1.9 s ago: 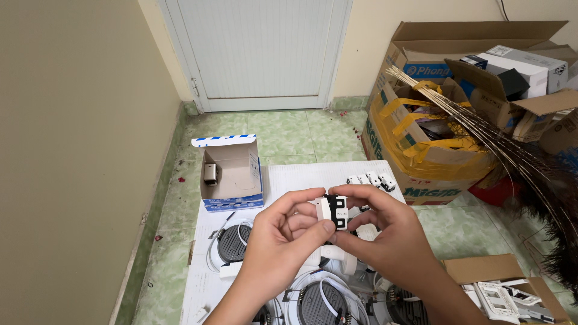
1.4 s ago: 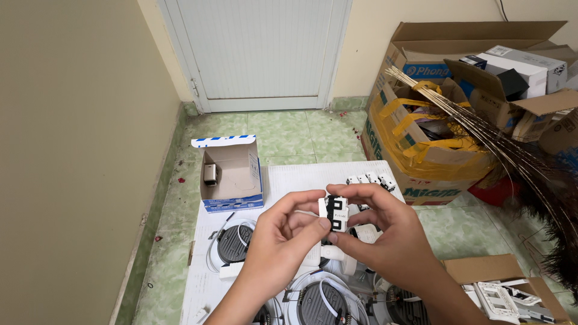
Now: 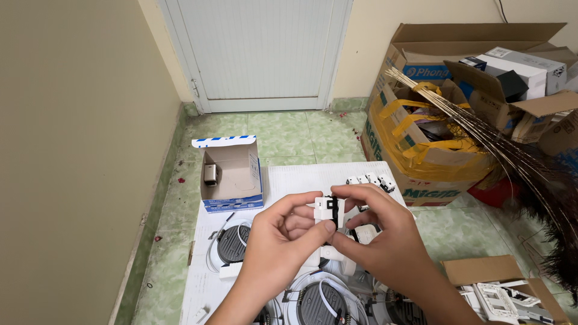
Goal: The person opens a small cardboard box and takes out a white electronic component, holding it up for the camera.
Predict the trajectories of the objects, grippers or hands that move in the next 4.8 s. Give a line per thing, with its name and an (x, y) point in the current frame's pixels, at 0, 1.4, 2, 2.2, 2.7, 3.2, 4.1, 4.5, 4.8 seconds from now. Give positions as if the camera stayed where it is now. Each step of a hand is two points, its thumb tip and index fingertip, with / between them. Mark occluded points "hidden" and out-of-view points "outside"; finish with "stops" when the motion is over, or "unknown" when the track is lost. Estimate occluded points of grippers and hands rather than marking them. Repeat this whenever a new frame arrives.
white and black switch module: (329, 211) (332, 218) (326, 222) (329, 218) (326, 222) (327, 220) (294, 222) (222, 179) (222, 172)
left hand: (330, 226)/(323, 198) (319, 222)/(330, 210) (320, 216)/(324, 216) (329, 231)/(325, 215) (319, 216)/(325, 214) (325, 227)/(324, 215) (291, 237)/(283, 222) (184, 198)/(179, 186) (206, 195)/(194, 176)
right hand: (332, 231)/(330, 194) (327, 237)/(329, 199) (326, 242)/(321, 205) (325, 242)/(324, 202) (322, 244)/(322, 204) (321, 245)/(321, 204) (302, 246)/(293, 211) (222, 194)/(219, 172) (229, 185)/(228, 169)

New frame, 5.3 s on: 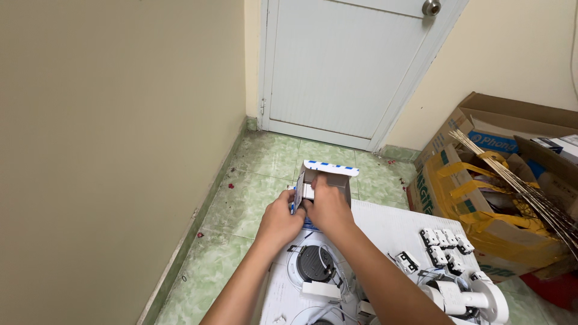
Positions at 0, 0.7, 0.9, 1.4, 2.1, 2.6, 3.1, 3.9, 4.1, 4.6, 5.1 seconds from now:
white and black switch module: (406, 263) (406, 263) (406, 263) (406, 258) (434, 263) (438, 259) (443, 257) (444, 258) (444, 261) (448, 257) (443, 256)
left hand: (302, 206)/(294, 193) (305, 214)/(282, 184) (304, 204)/(290, 191) (348, 231)/(345, 230) (450, 283)/(430, 246) (456, 283)/(447, 244) (467, 284)/(452, 236) (463, 276)/(459, 246) (466, 280)/(464, 249) (466, 278)/(453, 240) (459, 278)/(455, 239)
right hand: (309, 202)/(315, 190) (396, 185)/(393, 179) (442, 224)/(428, 208) (411, 274)/(400, 251) (435, 276)/(435, 256) (456, 274)/(440, 250) (446, 275)/(437, 243) (461, 267)/(443, 243) (457, 268)/(435, 251) (452, 277)/(446, 244) (461, 276)/(444, 241)

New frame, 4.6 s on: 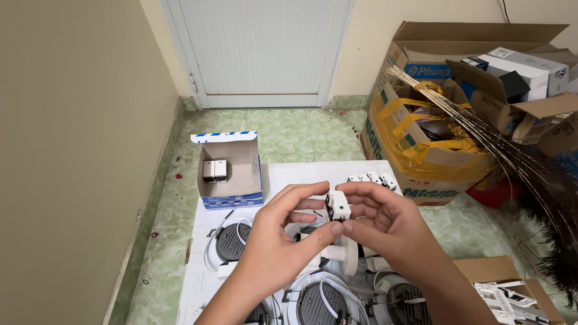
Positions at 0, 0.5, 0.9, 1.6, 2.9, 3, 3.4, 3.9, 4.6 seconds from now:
right hand: (342, 226)/(337, 192) (350, 222)/(337, 189) (345, 222)/(338, 194) (338, 231)/(335, 193) (335, 234)/(334, 192) (335, 233)/(333, 193) (337, 230)/(335, 194) (331, 231)/(332, 192) (332, 236)/(338, 196)

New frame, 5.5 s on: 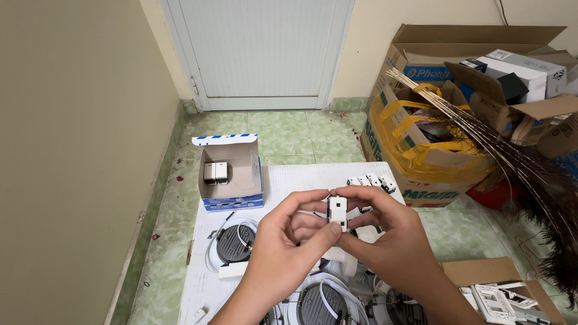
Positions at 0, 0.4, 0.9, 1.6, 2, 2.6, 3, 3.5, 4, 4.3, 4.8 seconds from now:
white and black switch module: (337, 213) (332, 212) (334, 213) (335, 215) (333, 217) (328, 223) (331, 219) (326, 226) (327, 222) (316, 229) (212, 198)
left hand: (338, 228)/(330, 196) (339, 229)/(326, 198) (329, 226)/(326, 200) (321, 222)/(325, 208) (319, 217)/(332, 212) (319, 209)/(329, 217) (329, 230)/(327, 214) (319, 212)/(331, 220) (329, 235)/(332, 218) (320, 243)/(317, 228) (187, 201)/(194, 205)
right hand: (335, 230)/(335, 195) (335, 230)/(331, 194) (330, 233)/(331, 194) (333, 238)/(332, 197) (331, 237)/(329, 199) (322, 244)/(321, 204) (328, 241)/(325, 200) (318, 249)/(319, 206) (326, 246)/(323, 204) (321, 250)/(315, 210) (226, 217)/(218, 186)

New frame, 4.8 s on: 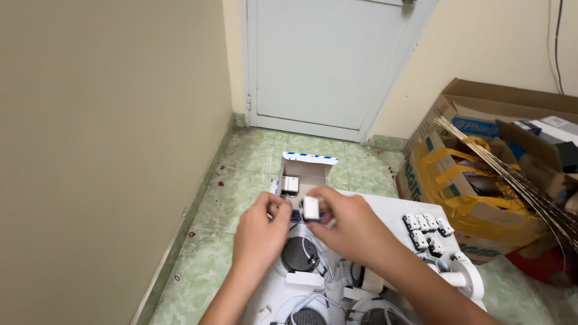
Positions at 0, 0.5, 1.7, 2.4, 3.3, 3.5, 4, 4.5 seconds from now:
white and black switch module: (311, 209) (303, 188) (302, 184) (299, 183) (305, 187) stops
white and black switch module: (411, 222) (411, 222) (411, 222) (411, 222) (412, 222) (409, 218) (389, 231) (405, 241)
left hand: (284, 206)/(286, 212) (284, 203)/(270, 184) (283, 202)/(276, 187) (284, 203)/(276, 188) (314, 213)/(299, 204) (324, 220)/(314, 214) (400, 248)/(395, 213) (425, 254)/(420, 221)
right hand: (311, 228)/(306, 199) (312, 200)/(310, 188) (293, 196)/(308, 185) (290, 190)/(306, 183) (430, 225)/(402, 216) (424, 219)/(400, 214) (403, 215)/(389, 223) (422, 254)/(409, 231)

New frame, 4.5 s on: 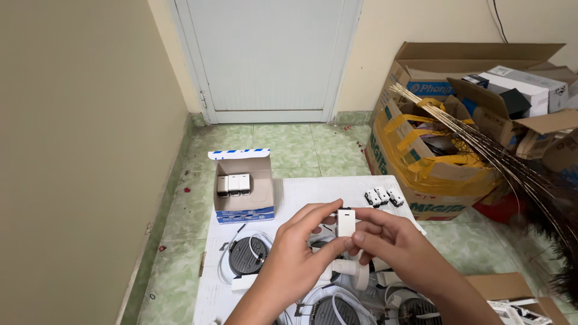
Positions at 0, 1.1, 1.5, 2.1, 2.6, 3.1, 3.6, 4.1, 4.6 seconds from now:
left hand: (348, 239)/(345, 203) (354, 241)/(346, 203) (351, 239)/(347, 205) (357, 245)/(349, 207) (353, 243)/(347, 206) (357, 246)/(349, 209) (353, 240)/(344, 205) (351, 237)/(347, 208) (352, 243)/(353, 213)
right hand: (357, 235)/(348, 212) (356, 242)/(352, 214) (359, 233)/(349, 214) (358, 234)/(347, 213) (351, 247)/(348, 210) (355, 235)/(344, 221) (351, 244)/(349, 213) (358, 241)/(346, 210) (356, 239)/(345, 218)

